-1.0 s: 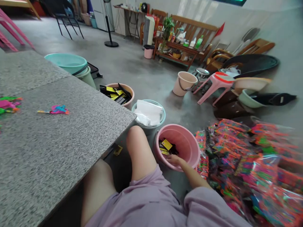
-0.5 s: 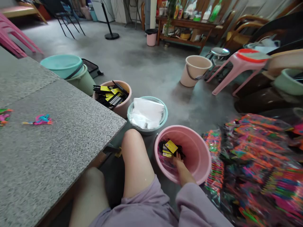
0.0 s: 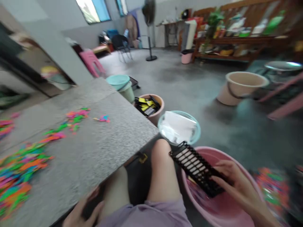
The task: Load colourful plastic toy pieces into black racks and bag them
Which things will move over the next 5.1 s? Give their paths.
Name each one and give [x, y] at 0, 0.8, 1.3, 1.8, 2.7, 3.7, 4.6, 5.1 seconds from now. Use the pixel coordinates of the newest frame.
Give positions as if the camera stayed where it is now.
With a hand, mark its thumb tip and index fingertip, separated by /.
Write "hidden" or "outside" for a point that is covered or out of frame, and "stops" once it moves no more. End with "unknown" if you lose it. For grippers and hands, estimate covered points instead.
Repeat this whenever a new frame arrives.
black plastic rack: [196, 168] [111, 159] [111, 159] [111, 159] [111, 159] [111, 159] [115, 163] [130, 143]
small heap of colourful plastic toys: [21, 173] outside [23, 185] [65, 152] [81, 144] [69, 139] [60, 141] [60, 141]
left hand: [106, 198]/[103, 180] [25, 189]/[0, 196] outside [41, 166]/[35, 165] [1, 169]/outside [84, 174]/[74, 158] [98, 187]/[102, 176] [127, 171]/[120, 158]
right hand: [207, 175]/[206, 167] [120, 135]/[121, 130] unknown

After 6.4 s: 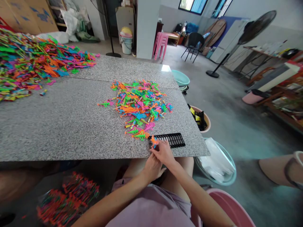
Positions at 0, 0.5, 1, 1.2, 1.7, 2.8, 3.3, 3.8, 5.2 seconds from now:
black plastic rack: [167, 141] [160, 151] [146, 147] [143, 150] [143, 146] [144, 147] [144, 147] [141, 148] [144, 147]
blue toy gun with orange tip: [154, 143] [122, 148] stops
left hand: [166, 167]/[165, 152] [149, 165]/[157, 158] [137, 164]/[143, 153] [134, 167]/[140, 155] [137, 168]/[142, 156] [106, 99]/[102, 97] [111, 127]/[111, 119] [123, 156]/[125, 153] [125, 155]/[126, 152]
right hand: [151, 149]/[153, 147] [151, 139]/[146, 134] [157, 130]/[151, 130] [156, 129]/[151, 129] unknown

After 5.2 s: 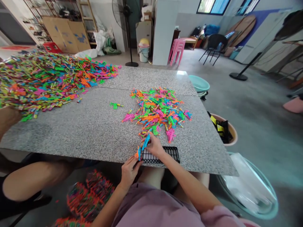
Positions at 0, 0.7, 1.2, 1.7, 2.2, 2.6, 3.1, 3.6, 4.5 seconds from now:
pink toy gun with orange tip: [170, 134] [170, 134] [167, 136] [161, 140] [146, 153] [143, 152] [145, 154] [144, 155] [144, 158]
left hand: [141, 162]/[142, 159] [141, 161]/[141, 157] [139, 163]/[139, 159] [143, 162]/[142, 158] [142, 163]/[142, 158] [140, 163]/[141, 157] [144, 160]/[144, 147] [150, 163]/[144, 143] [148, 169]/[141, 142]
right hand: [143, 146]/[143, 139] [169, 131]/[164, 130] [166, 131]/[164, 132] [154, 146]/[156, 145] [143, 160]/[144, 159] [143, 161]/[143, 160] [145, 163]/[145, 163] [147, 163]/[143, 164] [144, 166]/[144, 167]

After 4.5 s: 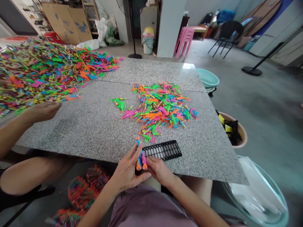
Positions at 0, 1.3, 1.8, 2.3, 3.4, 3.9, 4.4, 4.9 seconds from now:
blue toy gun with orange tip: [139, 158] [136, 156] [136, 158] [134, 155] [137, 154] [135, 156] stops
pink toy gun with orange tip: [144, 160] [140, 158] [141, 161] [140, 158] [141, 157] [140, 159] [136, 158] [137, 159]
green toy gun with orange tip: hidden [157, 143] [138, 145] stops
orange toy gun: hidden [177, 121] [177, 121] [176, 124] [144, 159] [147, 162] [143, 162] [143, 163]
left hand: [148, 173]/[140, 144] [144, 160]/[143, 153] [143, 160]/[144, 151] [143, 158]/[145, 151] [142, 165]/[146, 148] [146, 157]/[146, 154] [143, 160]/[144, 154] [144, 160]/[144, 154]
right hand: [143, 168]/[143, 169] [152, 145]/[151, 143] [139, 146]/[135, 143] [186, 125]/[181, 124] [146, 161]/[142, 157] [164, 129]/[162, 126] [151, 132]/[148, 132] [181, 142]/[178, 140]

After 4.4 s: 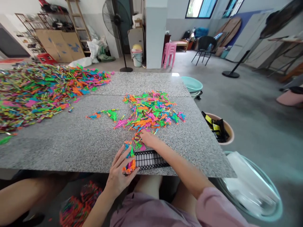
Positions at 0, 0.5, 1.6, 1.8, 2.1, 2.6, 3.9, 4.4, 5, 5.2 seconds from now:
orange toy gun: [133, 165] [133, 165] [132, 167] [131, 167] [130, 167] [132, 166] [132, 166] [135, 166] [129, 169] [133, 168]
pink toy gun with orange tip: hidden [163, 142] [136, 152] stops
pink toy gun with orange tip: hidden hidden hidden hidden [145, 144] [142, 155] [138, 162] [141, 163] [135, 165] [138, 163]
green toy gun with orange tip: hidden hidden hidden hidden hidden hidden [142, 135] [142, 135] [142, 136] [145, 150]
left hand: [136, 165]/[136, 159] [136, 166]/[136, 159] [136, 167]/[137, 159] [136, 168]/[136, 163] [135, 168]/[136, 162] [135, 169]/[136, 162] [136, 168]/[139, 155] [138, 170]/[140, 153] [135, 170]/[139, 159] [136, 169]/[139, 154]
right hand: [143, 139]/[141, 138] [172, 145]/[169, 143] [135, 152]/[131, 151] [137, 151]/[136, 149] [150, 143]/[147, 142] [138, 168]/[142, 163] [141, 171]/[140, 171] [142, 171]/[141, 167] [145, 141]/[142, 138] [150, 156]/[143, 151]

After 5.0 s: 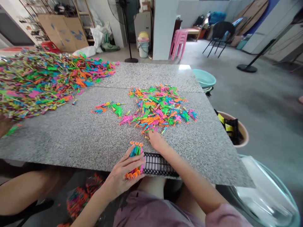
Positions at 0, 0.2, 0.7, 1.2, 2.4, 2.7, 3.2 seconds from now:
black plastic rack: [156, 164] [158, 158] stops
orange toy gun: [135, 172] [139, 170] [139, 167] [139, 169] [141, 168] stops
green toy gun with orange tip: [149, 134] [152, 151] [143, 162] [143, 165] stops
small bunch of colourful toy guns: [107, 108] [107, 108] [107, 108] [107, 108] [107, 108] [110, 107] [132, 123]
left hand: [142, 173]/[146, 161] [142, 172]/[147, 156] [143, 174]/[145, 154] [146, 176]/[146, 155] [98, 104]/[96, 100] [110, 104]/[102, 101] [130, 120]/[129, 115]
right hand: [151, 139]/[148, 135] [157, 157]/[150, 150] [145, 175]/[142, 156] [144, 179]/[142, 159] [183, 134]/[184, 130] [179, 133]/[181, 130] [179, 133]/[180, 131]

